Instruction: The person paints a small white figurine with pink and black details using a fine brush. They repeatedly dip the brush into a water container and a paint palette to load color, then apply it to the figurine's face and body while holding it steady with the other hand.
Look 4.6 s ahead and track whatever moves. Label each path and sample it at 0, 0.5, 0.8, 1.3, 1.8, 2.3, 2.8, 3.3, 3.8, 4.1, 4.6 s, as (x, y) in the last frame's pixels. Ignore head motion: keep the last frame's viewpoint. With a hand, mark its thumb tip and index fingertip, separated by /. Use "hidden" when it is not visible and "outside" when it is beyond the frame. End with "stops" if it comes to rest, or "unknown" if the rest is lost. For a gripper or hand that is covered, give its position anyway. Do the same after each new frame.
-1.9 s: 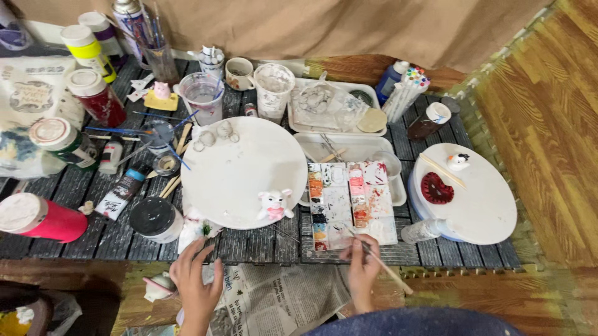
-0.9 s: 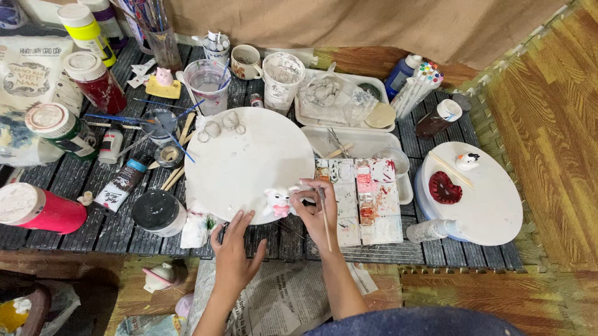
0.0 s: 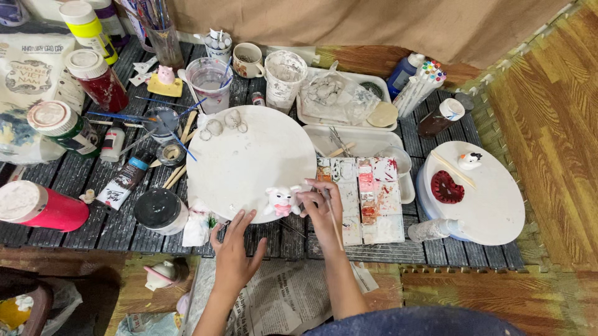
fine wooden paintbrush: (334, 220) (327, 239) (311, 238) (339, 247) (247, 257) (207, 253) (248, 262) (427, 262) (418, 253) stops
left hand: (263, 240)/(250, 215) (263, 240)/(250, 214) (263, 241)/(250, 215) (263, 241)/(251, 215) (198, 247)/(177, 234) (185, 246)/(167, 234) (201, 248)/(188, 235) (298, 264)/(300, 245) stops
right hand: (304, 197)/(313, 185) (313, 205)/(323, 195) (304, 203)/(310, 195) (335, 207)/(340, 197) (236, 261)/(240, 256) (201, 244)/(192, 234) (243, 251)/(234, 245) (408, 244)/(406, 239) (397, 235)/(398, 233) stops

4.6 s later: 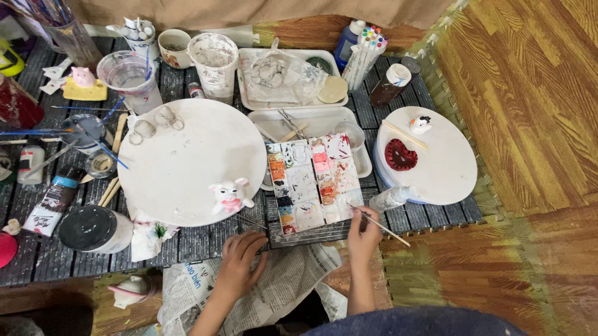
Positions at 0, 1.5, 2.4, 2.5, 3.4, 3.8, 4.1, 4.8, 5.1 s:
fine wooden paintbrush: (379, 225) (365, 225) (286, 210) stops
left hand: (265, 257)/(264, 239) (228, 247)/(222, 236) (213, 214)/(206, 202) stops
right hand: (357, 211)/(359, 208) (331, 205)/(330, 205) (265, 202)/(261, 200) stops

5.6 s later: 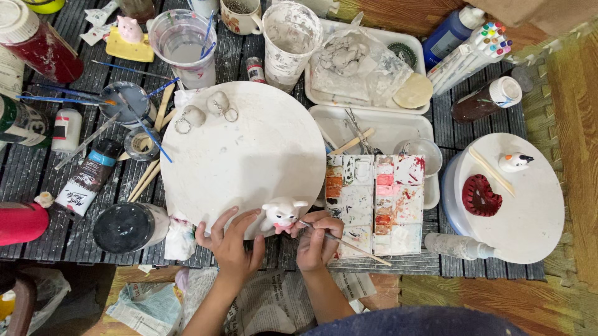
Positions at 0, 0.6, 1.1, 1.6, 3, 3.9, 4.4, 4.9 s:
fine wooden paintbrush: (345, 243) (345, 241) (345, 241) (346, 240) (461, 301) (463, 278) (456, 277) (449, 268)
large white turntable: (243, 161) (243, 161) (243, 161) (243, 161) (250, 165) (252, 175) stops
white figurine with pink bow: (282, 214) (282, 214) (282, 214) (282, 214) (288, 211) (301, 207) (307, 201) (307, 194)
left hand: (259, 231)/(253, 216) (258, 231)/(253, 217) (259, 231)/(253, 216) (259, 230)/(253, 216) (255, 238)/(246, 221) (264, 268)/(254, 246) (268, 268)/(260, 245) (270, 266)/(263, 245)
right hand: (321, 229)/(317, 225) (320, 228)/(317, 224) (321, 229)/(318, 223) (321, 228)/(317, 223) (428, 266)/(433, 263) (427, 255)/(426, 256) (429, 256)/(434, 252) (423, 252)/(429, 250)

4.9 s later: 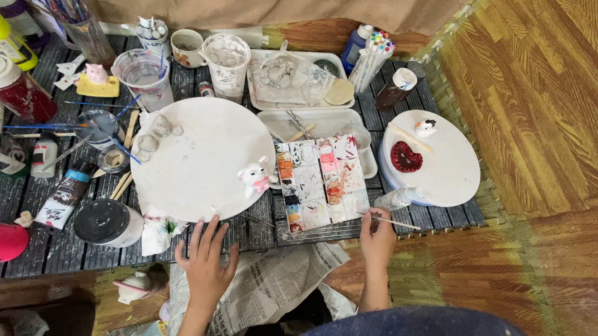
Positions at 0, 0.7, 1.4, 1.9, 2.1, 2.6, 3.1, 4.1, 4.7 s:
fine wooden paintbrush: (390, 221) (336, 222) (300, 203) (292, 202) (292, 201) (292, 199) (293, 199) (294, 198) (312, 234)
white figurine with pink bow: (256, 176) (257, 175) (264, 166) (260, 161) (260, 161) (260, 161) (260, 161) (260, 161) (236, 190)
left hand: (234, 246)/(225, 226) (238, 245)/(231, 226) (251, 238)/(243, 231) (250, 242)/(240, 239) (250, 243)/(240, 241) (250, 243)/(239, 241) (250, 242)/(239, 242) (249, 240)/(238, 239) (199, 233)/(192, 235)
right hand: (367, 214)/(372, 211) (306, 210)/(307, 207) (277, 181)/(281, 184) (271, 181)/(276, 183) (272, 181)/(278, 184) (272, 180)/(277, 183) (272, 179)/(278, 181) (274, 180)/(278, 181) (296, 223)/(302, 222)

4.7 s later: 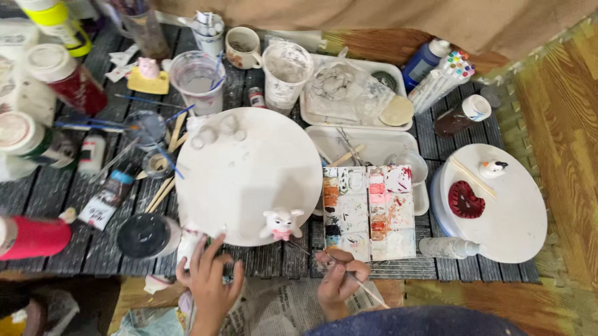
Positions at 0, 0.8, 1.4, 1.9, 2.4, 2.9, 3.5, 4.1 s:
fine wooden paintbrush: (357, 280) (382, 285) (350, 265) (311, 243) (320, 242) stops
large white turntable: (249, 176) (247, 191) (242, 189) (245, 188) (249, 185) stops
white figurine with pink bow: (282, 224) (245, 238) (262, 231) (262, 231) (269, 227) stops
left hand: (238, 261)/(231, 263) (226, 276)/(215, 266) (242, 275)/(235, 267) (245, 268)/(231, 257) (256, 256)/(241, 240) unknown
right hand: (340, 264)/(347, 264) (354, 263)/(358, 261) (323, 254)/(322, 254) (293, 238)/(289, 235) (307, 234)/(299, 232) stops

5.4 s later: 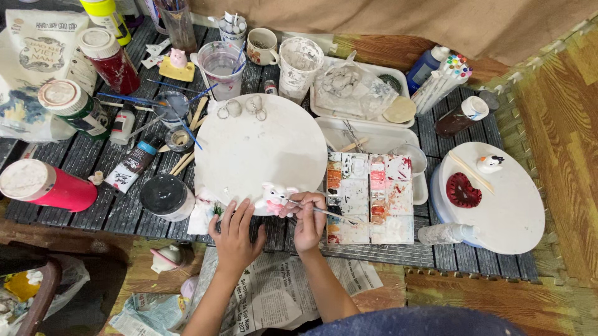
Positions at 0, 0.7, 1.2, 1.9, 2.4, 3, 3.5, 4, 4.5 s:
fine wooden paintbrush: (321, 211) (323, 211) (326, 212) (396, 248) (419, 257) (358, 224) (308, 208) stops
white figurine with pink bow: (276, 198) (276, 198) (276, 198) (303, 185) (301, 185) (262, 198) stops
left hand: (260, 226)/(250, 206) (260, 226)/(250, 206) (260, 226)/(250, 206) (269, 249)/(272, 228) (265, 244)/(255, 220) (263, 235)/(239, 213) (258, 236)/(236, 215) (262, 239)/(238, 215) (262, 240)/(239, 214)
right hand: (310, 203)/(301, 203) (310, 203)/(302, 204) (315, 206)/(307, 207) (379, 230)/(372, 227) (401, 236)/(397, 232) (335, 217)/(329, 217) (290, 204)/(290, 205) (290, 200)/(291, 202) (290, 199)/(290, 201)

